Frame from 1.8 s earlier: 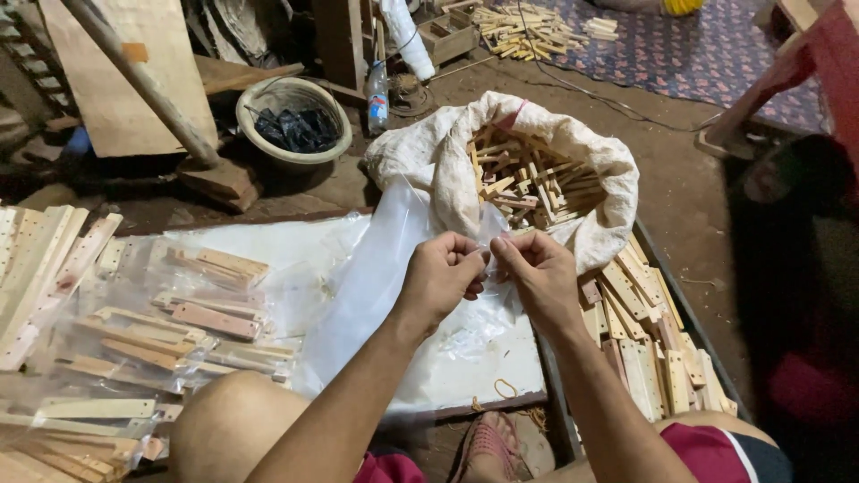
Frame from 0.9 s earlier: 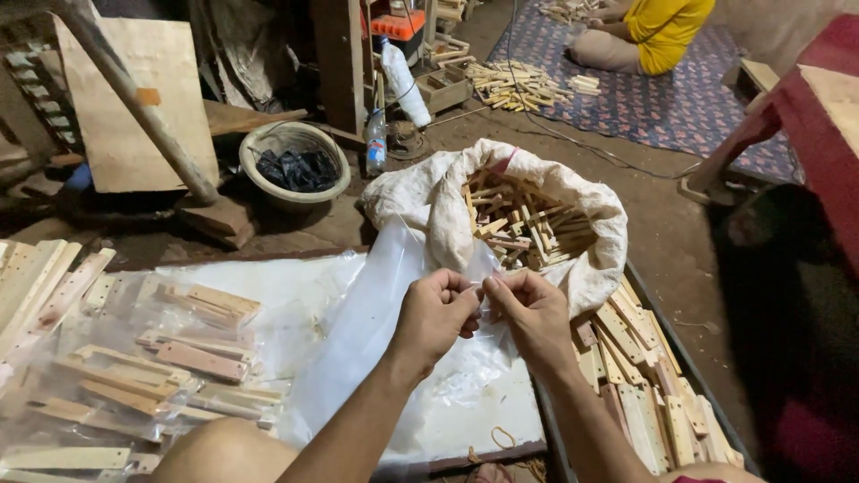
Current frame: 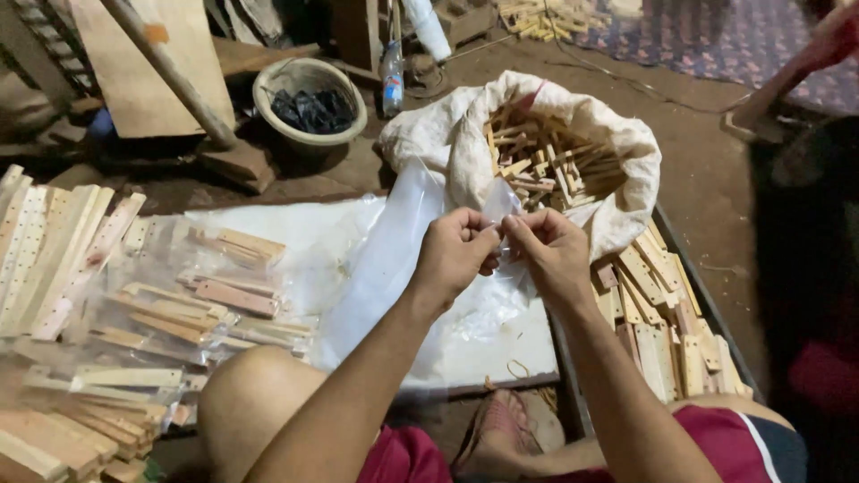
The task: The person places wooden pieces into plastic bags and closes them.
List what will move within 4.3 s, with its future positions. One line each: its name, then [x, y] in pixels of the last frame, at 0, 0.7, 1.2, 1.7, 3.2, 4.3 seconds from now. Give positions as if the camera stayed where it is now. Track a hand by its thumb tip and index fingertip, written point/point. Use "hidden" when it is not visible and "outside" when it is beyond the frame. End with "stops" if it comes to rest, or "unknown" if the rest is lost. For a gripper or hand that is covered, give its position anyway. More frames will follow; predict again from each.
small clear plastic bag: [501, 221] [495, 209] [504, 217] [500, 222] [512, 270] [500, 258]
left hand: [497, 234]/[498, 234] [485, 216]/[483, 221] [487, 217]/[491, 222] [462, 221]/[468, 220] [491, 248]/[493, 249] [485, 227]/[488, 228]
right hand: [507, 218]/[512, 227] [512, 207]/[518, 216] [509, 213]/[516, 219] [520, 227]/[526, 227] [614, 299]/[628, 308] [515, 259]/[514, 247]

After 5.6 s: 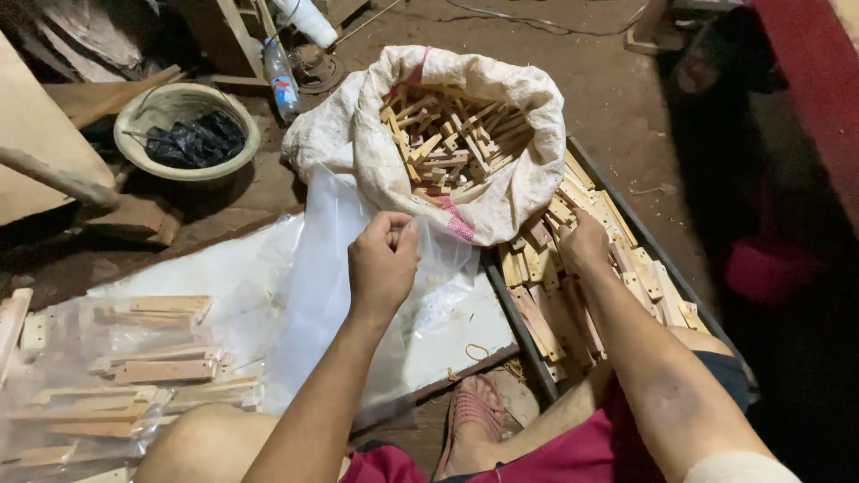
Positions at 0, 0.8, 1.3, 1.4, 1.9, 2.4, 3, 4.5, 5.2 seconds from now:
small clear plastic bag: [440, 255] [442, 236] [439, 225] [436, 227] [435, 214] [449, 224] [454, 210] [435, 213] [426, 216]
flat wooden slat: hidden [595, 200] [454, 226] [451, 230] hidden hidden hidden hidden hidden
left hand: [411, 232]/[415, 229] [417, 211]/[422, 208] [417, 202]/[420, 199] [416, 201]/[419, 199] [420, 197]/[423, 196] [428, 190]/[429, 190] [425, 203]/[462, 221] [408, 185]/[413, 186] [402, 188]/[405, 187]
right hand: [561, 230]/[572, 215] [635, 198]/[637, 211] [454, 211]/[478, 216] [444, 218]/[464, 226] [433, 225]/[445, 239] [444, 218]/[473, 160] [464, 170]/[458, 168] [496, 190]/[511, 180] [488, 194]/[495, 194]

